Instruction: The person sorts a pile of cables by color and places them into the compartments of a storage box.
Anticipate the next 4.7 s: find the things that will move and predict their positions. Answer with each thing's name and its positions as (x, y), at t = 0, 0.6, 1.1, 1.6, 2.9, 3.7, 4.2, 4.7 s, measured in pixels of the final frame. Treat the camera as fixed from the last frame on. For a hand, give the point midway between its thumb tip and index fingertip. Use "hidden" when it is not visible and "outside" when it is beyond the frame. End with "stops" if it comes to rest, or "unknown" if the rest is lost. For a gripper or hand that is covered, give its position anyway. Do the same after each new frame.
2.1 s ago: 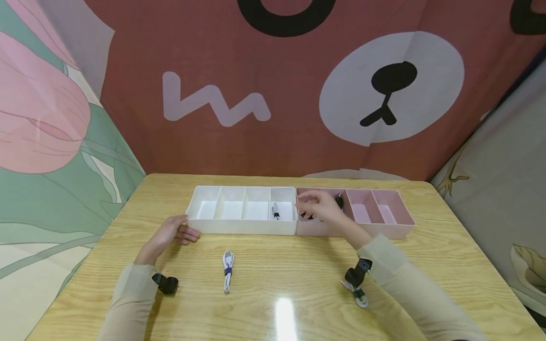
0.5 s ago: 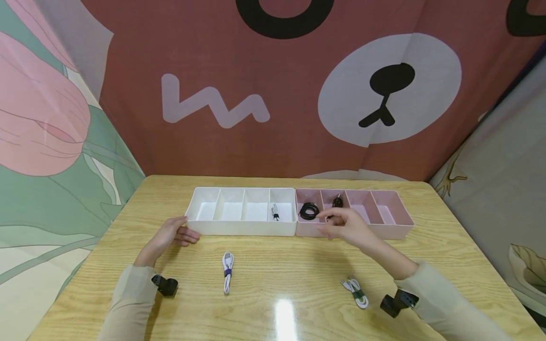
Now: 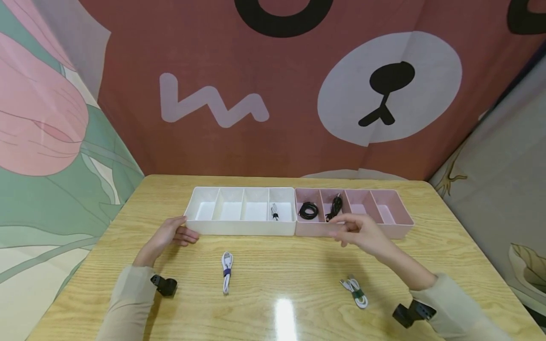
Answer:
white cable with green tie: (356, 294) (356, 294) (356, 294) (356, 294) (356, 292) (357, 288) (352, 280) (347, 270)
right hand: (332, 229) (345, 243) (351, 252) (354, 264) (352, 286) (353, 284) (350, 276) (344, 264)

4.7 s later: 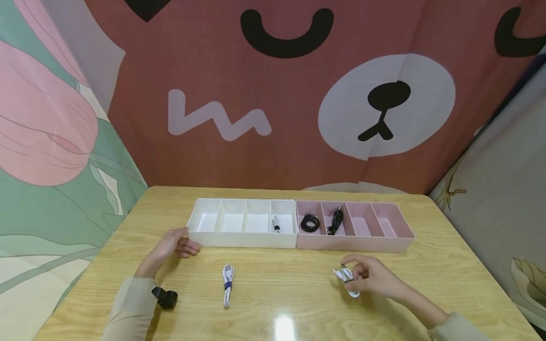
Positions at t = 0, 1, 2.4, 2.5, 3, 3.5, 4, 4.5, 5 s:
white cable with green tie: (349, 280) (337, 263) (316, 243) (314, 242) (303, 233) (295, 228) (285, 223) (278, 218) (273, 215)
right hand: (346, 276) (335, 258) (315, 240) (313, 238) (302, 230) (294, 225) (285, 218) (278, 212) (272, 209)

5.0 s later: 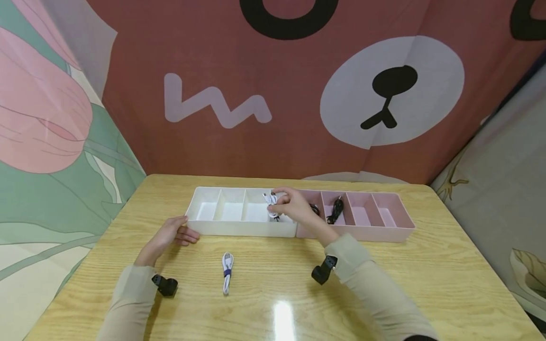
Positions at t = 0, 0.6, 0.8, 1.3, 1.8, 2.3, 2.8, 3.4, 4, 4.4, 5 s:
white cable with green tie: (272, 206) (265, 205) (259, 214) stops
right hand: (271, 199) (265, 201) (265, 201) (264, 207) (260, 214) (253, 222) (242, 235) (234, 243) (228, 257) (227, 261) (228, 267)

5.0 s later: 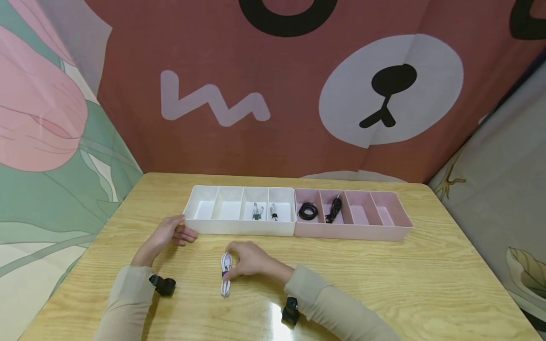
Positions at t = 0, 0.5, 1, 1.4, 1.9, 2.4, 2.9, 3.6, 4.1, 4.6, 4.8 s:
white cable with blue tie: (225, 274) (227, 273) (228, 273) (228, 273) (227, 280) (225, 276) (226, 270) (228, 252) (228, 240) (227, 226) (228, 224)
right hand: (226, 266) (228, 265) (228, 265) (228, 268) (232, 270) (234, 265) (235, 258) (239, 242) (240, 230) (239, 217) (239, 214)

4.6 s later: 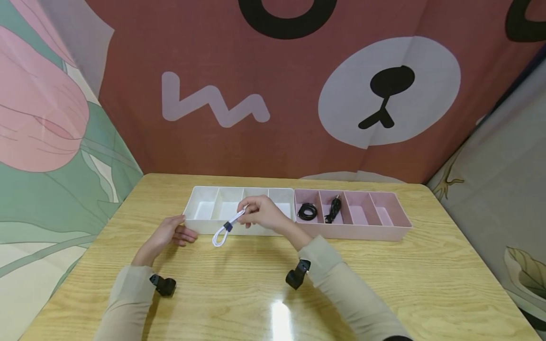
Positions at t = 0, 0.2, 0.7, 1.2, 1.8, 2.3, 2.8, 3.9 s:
white cable with blue tie: (228, 226) (228, 224) (229, 212) (231, 203) (231, 208) stops
right hand: (239, 217) (239, 214) (239, 202) (241, 195) (237, 195) (243, 196) (247, 200) unknown

